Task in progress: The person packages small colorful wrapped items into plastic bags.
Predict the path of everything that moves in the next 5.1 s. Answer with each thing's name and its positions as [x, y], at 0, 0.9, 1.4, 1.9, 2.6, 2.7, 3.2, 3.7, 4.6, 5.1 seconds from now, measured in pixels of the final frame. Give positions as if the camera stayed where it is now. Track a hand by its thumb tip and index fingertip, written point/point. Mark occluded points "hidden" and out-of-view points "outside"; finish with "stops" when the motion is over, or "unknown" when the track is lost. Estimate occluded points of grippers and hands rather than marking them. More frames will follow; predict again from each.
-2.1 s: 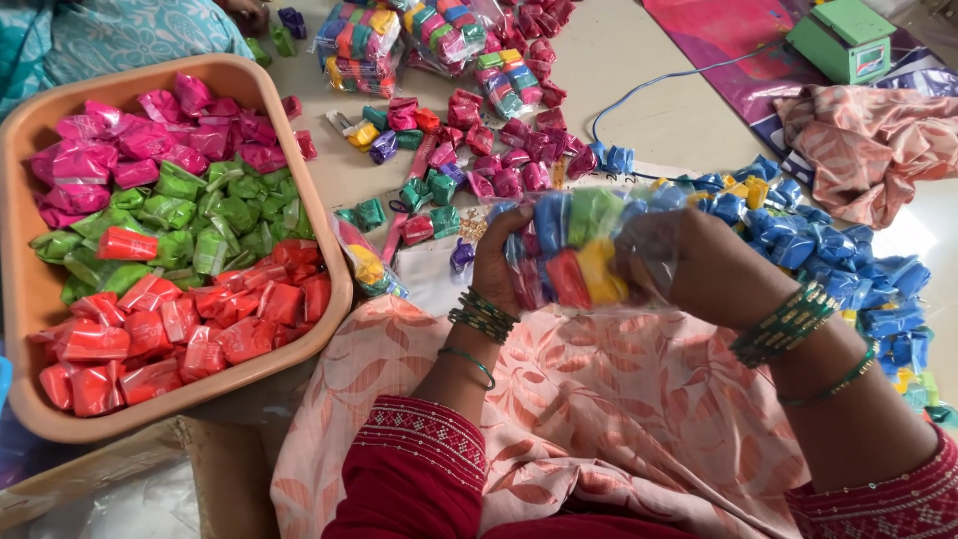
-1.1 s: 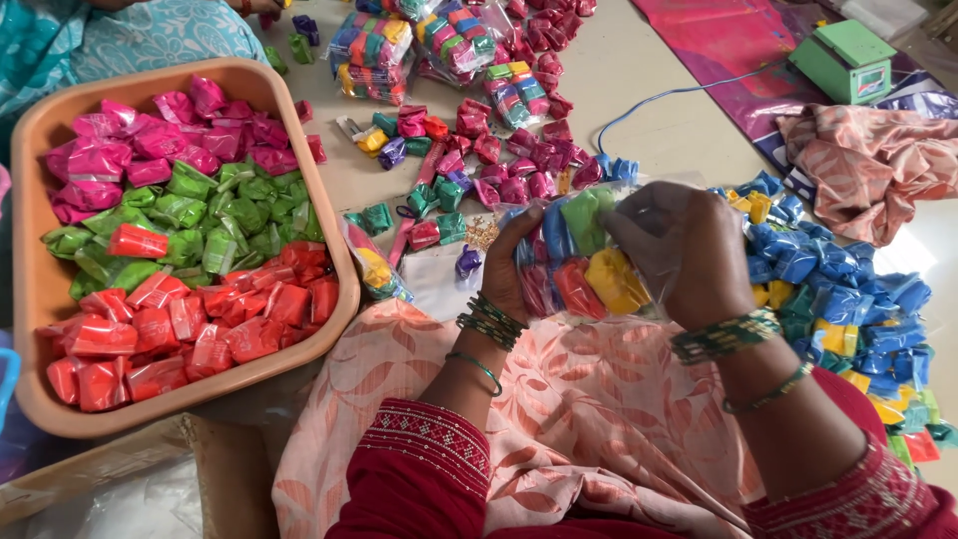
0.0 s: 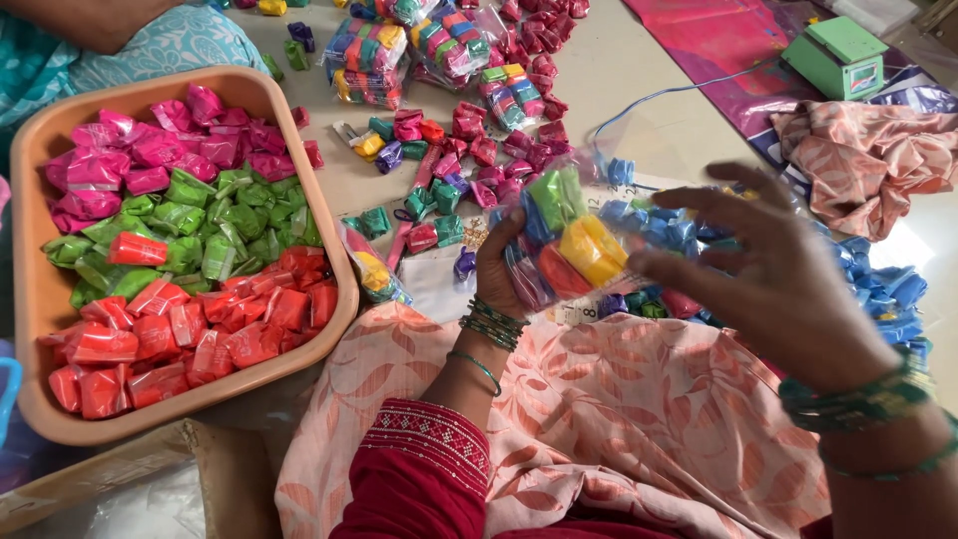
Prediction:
clear plastic bag of colorful packets: [572, 237] [595, 312] [592, 333] [576, 299] [559, 395] [555, 388] stops
left hand: [517, 212]/[545, 196] [546, 322]/[557, 282] [535, 283]/[543, 285] [539, 243]/[548, 247] [513, 309]/[520, 322] [512, 303]/[519, 318] [508, 292]/[520, 308] stops
right hand: [659, 243]/[670, 202] [668, 279]/[660, 263] [647, 311]/[637, 299] [639, 286]/[642, 275] [609, 322]/[609, 322] [602, 322]/[603, 321] [589, 359]/[568, 353] [590, 361]/[574, 353] [597, 343]/[585, 351] [607, 335]/[587, 342]

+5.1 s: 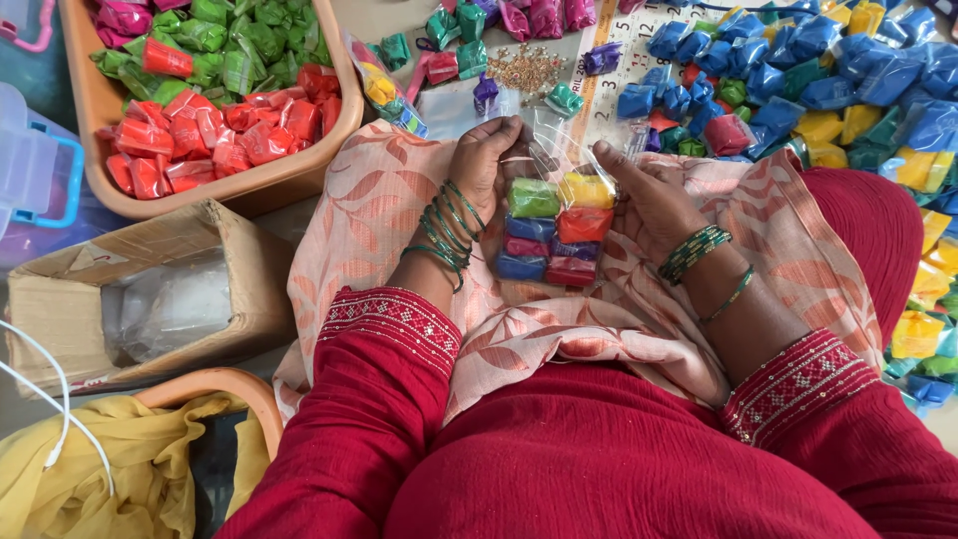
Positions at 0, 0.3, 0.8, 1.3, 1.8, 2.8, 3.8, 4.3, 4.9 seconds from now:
clear plastic bag of colorful packets: [557, 210] [557, 209] [565, 166] [561, 117] [551, 118] [551, 124] [567, 131] [593, 53] [591, 36]
left hand: [515, 119]/[527, 135] [514, 118]/[527, 132] [515, 61]/[532, 75] [525, 70]/[536, 77] [537, 78]/[551, 92] [512, 98]/[527, 98] [520, 148]/[533, 125] [506, 50]/[575, 46] [543, 56]/[549, 61]
right hand: [604, 150]/[590, 167] [612, 144]/[589, 164] [634, 103]/[614, 115] [610, 86]/[612, 83] [572, 89]/[574, 84] [576, 94]/[576, 95] [598, 81]/[600, 79] outside outside

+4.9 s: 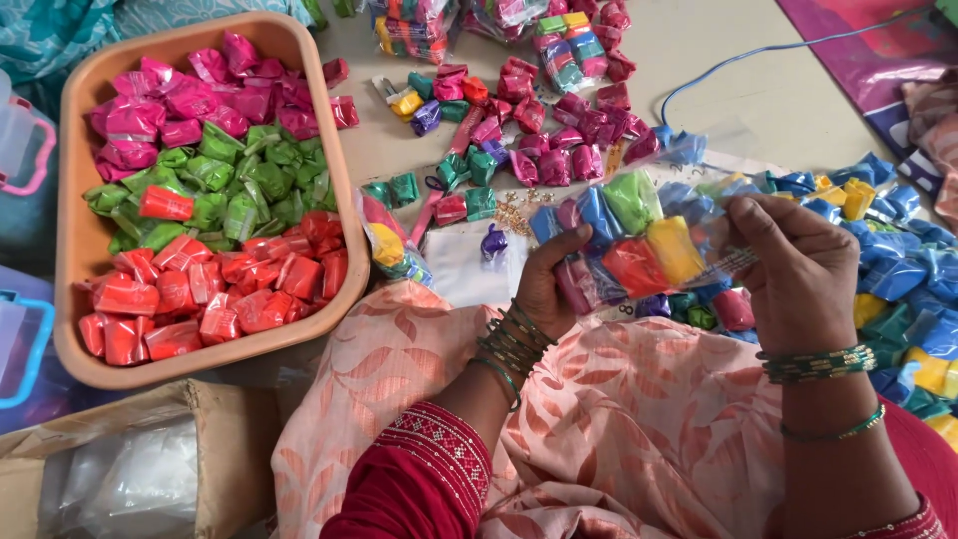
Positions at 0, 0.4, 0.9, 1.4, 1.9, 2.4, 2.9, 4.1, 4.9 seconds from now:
clear plastic bag of colorful packets: [636, 240] [652, 235] [625, 217] [556, 180] [532, 185] [536, 183] [539, 193] [593, 238] [615, 249]
teal wrapped packet: hidden hidden hidden hidden [598, 305] [588, 308] [595, 311] [692, 236] [648, 207]
left hand: [580, 237]/[584, 239] [561, 226]/[592, 217] [525, 204]/[563, 194] [433, 176]/[479, 152] [424, 182]/[506, 154] [422, 177]/[503, 147] [425, 180]/[504, 158] [513, 209]/[544, 189] [574, 243]/[595, 231]
right hand: [748, 208]/[731, 204] [886, 167]/[780, 178] [741, 183]/[715, 191] [595, 186]/[589, 185] [599, 304]/[604, 292] [600, 309]/[600, 312] [604, 300]/[603, 299] [728, 232]/[725, 214] [677, 211]/[671, 210]

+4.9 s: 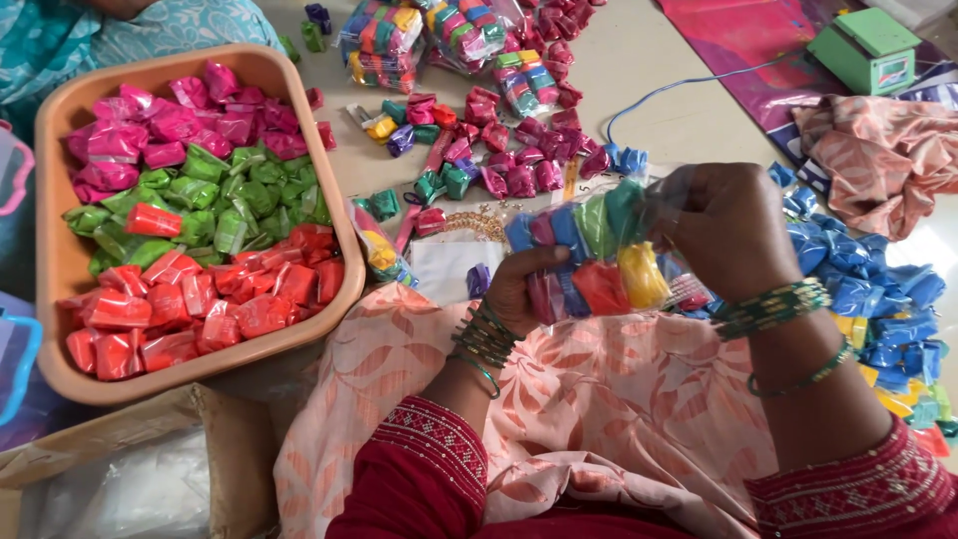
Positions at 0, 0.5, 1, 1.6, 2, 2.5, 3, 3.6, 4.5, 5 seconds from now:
clear plastic bag of colorful packets: [599, 252] [599, 248] [594, 233] [588, 228] [601, 216] [590, 211] [608, 267] [542, 284] [609, 234] [581, 201]
teal wrapped packet: [627, 211] [620, 208] [606, 191] [591, 175] [588, 161] [580, 162] [584, 228] [530, 257] [601, 191] [600, 159]
left hand: [559, 251]/[576, 240] [549, 242]/[572, 229] [496, 209]/[545, 205] [482, 206]/[553, 195] [518, 215]/[547, 211] [509, 213]/[540, 207] [512, 244]/[521, 245] [496, 258]/[504, 237] [519, 249]/[598, 251] [523, 216]/[545, 201]
right hand: [652, 212]/[647, 212] [667, 210]/[647, 207] [709, 184]/[700, 178] [696, 196]/[689, 190] [696, 146]/[693, 144] [678, 151]/[674, 147] [645, 221]/[642, 214] [587, 259]/[582, 252] [682, 186]/[679, 180] [699, 191]/[696, 181]

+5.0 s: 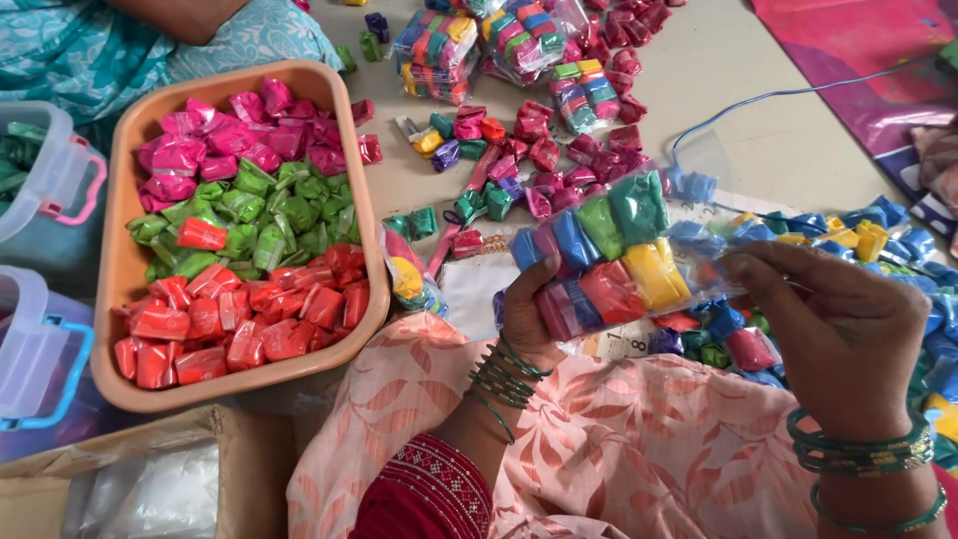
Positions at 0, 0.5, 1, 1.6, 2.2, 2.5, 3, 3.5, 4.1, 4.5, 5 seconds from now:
clear plastic bag of colorful packets: [614, 252] [604, 261] [592, 244] [607, 263] [581, 245] [579, 240] [596, 251] [594, 255] [609, 263] [604, 264] [593, 263]
teal wrapped packet: [639, 207] [634, 215] [613, 190] [629, 217] [606, 194] [593, 194] [622, 211] [623, 213] [628, 221] [632, 222] [622, 220]
left hand: [551, 258]/[580, 240] [503, 247]/[576, 225] [496, 232]/[558, 213] [505, 246]/[554, 227] [498, 234]/[559, 209] [493, 234]/[552, 211] [519, 237]/[581, 217] [514, 242]/[579, 224] [509, 249]/[575, 232] stops
right hand: [749, 262]/[747, 248] [735, 269]/[729, 249] [843, 237]/[848, 226] [765, 306]/[769, 305] [917, 349]/[910, 356] [903, 339]/[894, 346] [912, 346]/[905, 352] [811, 372]/[813, 360] [810, 362]/[811, 354] [810, 362]/[810, 354] [833, 341]/[836, 337]

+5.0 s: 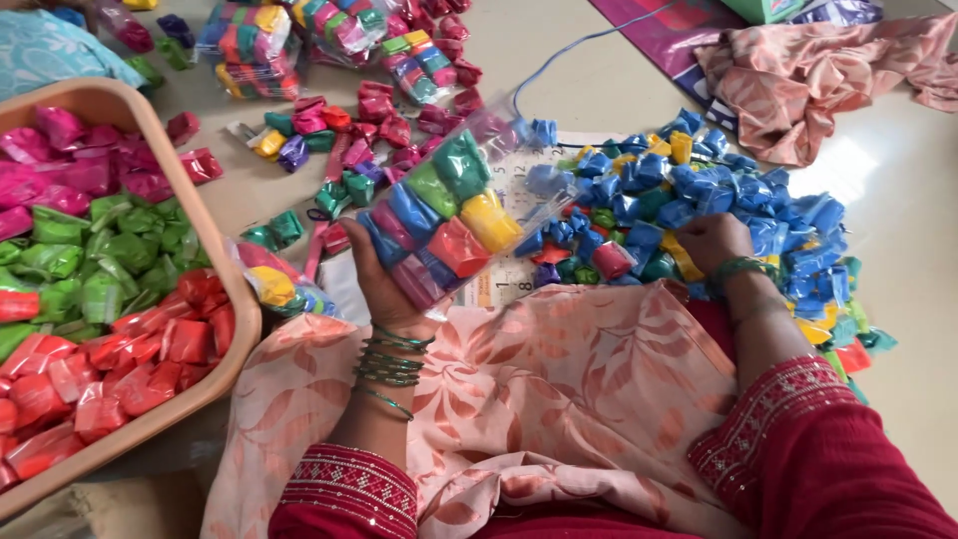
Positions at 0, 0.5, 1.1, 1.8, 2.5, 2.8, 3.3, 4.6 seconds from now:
clear plastic bag of colorful packets: [446, 214] [450, 220] [458, 216] [457, 217] [432, 204] [438, 206] [421, 200] [465, 223]
teal wrapped packet: [461, 165] [471, 172] [477, 170] [468, 169] [446, 155] [451, 162] [434, 153] [480, 180]
teal wrapped packet: hidden hidden hidden [566, 228] [503, 293] [500, 298] [542, 225] [542, 202]
left hand: [346, 220]/[421, 187] [351, 224]/[410, 202] [352, 224]/[412, 199] [352, 221]/[415, 195] [331, 216]/[392, 189] [338, 219]/[391, 196] [318, 214]/[384, 185] [362, 212]/[425, 190]
right hand: [680, 236]/[682, 232] [662, 213]/[668, 196] [682, 199]/[688, 195] [594, 216]/[583, 219] [519, 279]/[515, 273] [509, 297]/[506, 290] [569, 213]/[555, 216] [570, 196]/[554, 201]

